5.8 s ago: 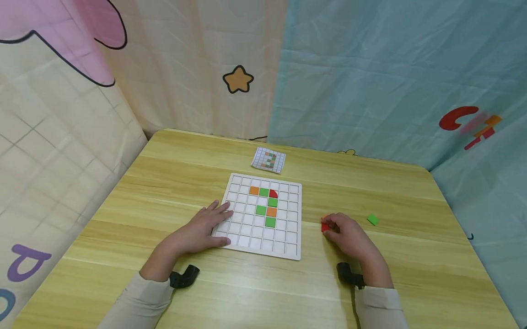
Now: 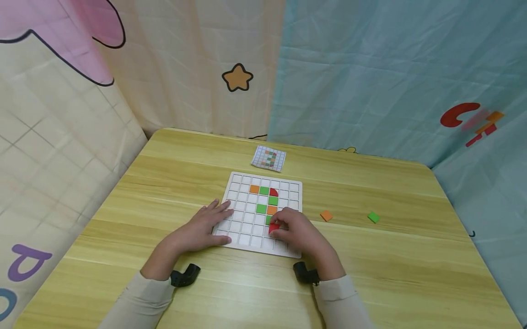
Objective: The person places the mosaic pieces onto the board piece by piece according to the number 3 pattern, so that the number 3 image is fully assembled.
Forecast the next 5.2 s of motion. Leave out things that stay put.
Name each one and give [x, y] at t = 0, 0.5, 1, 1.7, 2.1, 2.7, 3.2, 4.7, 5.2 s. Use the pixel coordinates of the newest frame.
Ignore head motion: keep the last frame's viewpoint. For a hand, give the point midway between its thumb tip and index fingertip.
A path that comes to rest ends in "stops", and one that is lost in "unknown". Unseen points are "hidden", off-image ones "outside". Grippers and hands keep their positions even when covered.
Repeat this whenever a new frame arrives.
right hand: [269, 232] [264, 233] [264, 234] [265, 234] [264, 233] [281, 223] [323, 208] [371, 214] [371, 216]

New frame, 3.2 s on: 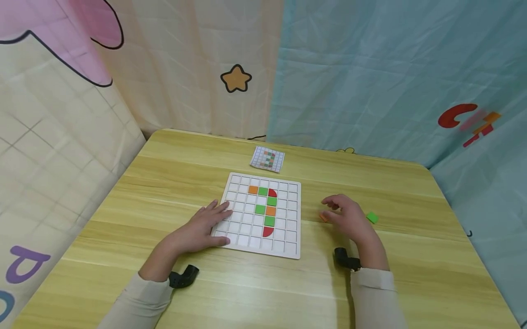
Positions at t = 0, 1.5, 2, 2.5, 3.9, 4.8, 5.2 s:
green square mosaic piece: [372, 218] [371, 216] [372, 216] [372, 216] [346, 206] [315, 200] [295, 202]
right hand: [321, 209] [369, 214] [369, 216] [370, 217] [344, 206] [311, 202] [291, 204]

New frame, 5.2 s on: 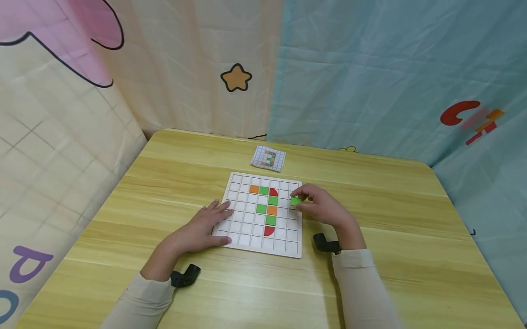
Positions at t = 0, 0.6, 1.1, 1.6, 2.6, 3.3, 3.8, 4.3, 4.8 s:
green square mosaic piece: [296, 201] [276, 210] [263, 220] [259, 225] [258, 228] stops
right hand: [292, 203] [271, 213] [259, 222] [254, 227] [253, 232] [257, 225] [286, 210] [314, 206] [322, 210]

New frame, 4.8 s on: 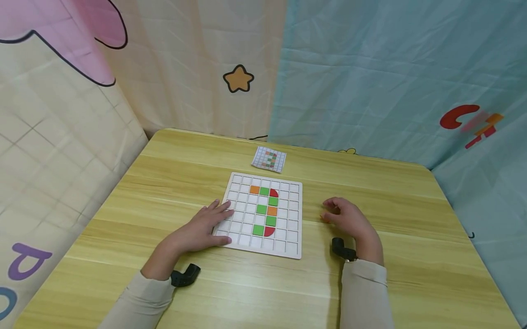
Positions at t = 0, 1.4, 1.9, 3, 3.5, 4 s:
orange square mosaic piece: [324, 218] [324, 214] [324, 212] [319, 209] [303, 204] [289, 203]
right hand: [322, 211] [321, 213] [321, 214] [315, 210] [299, 205] [284, 205]

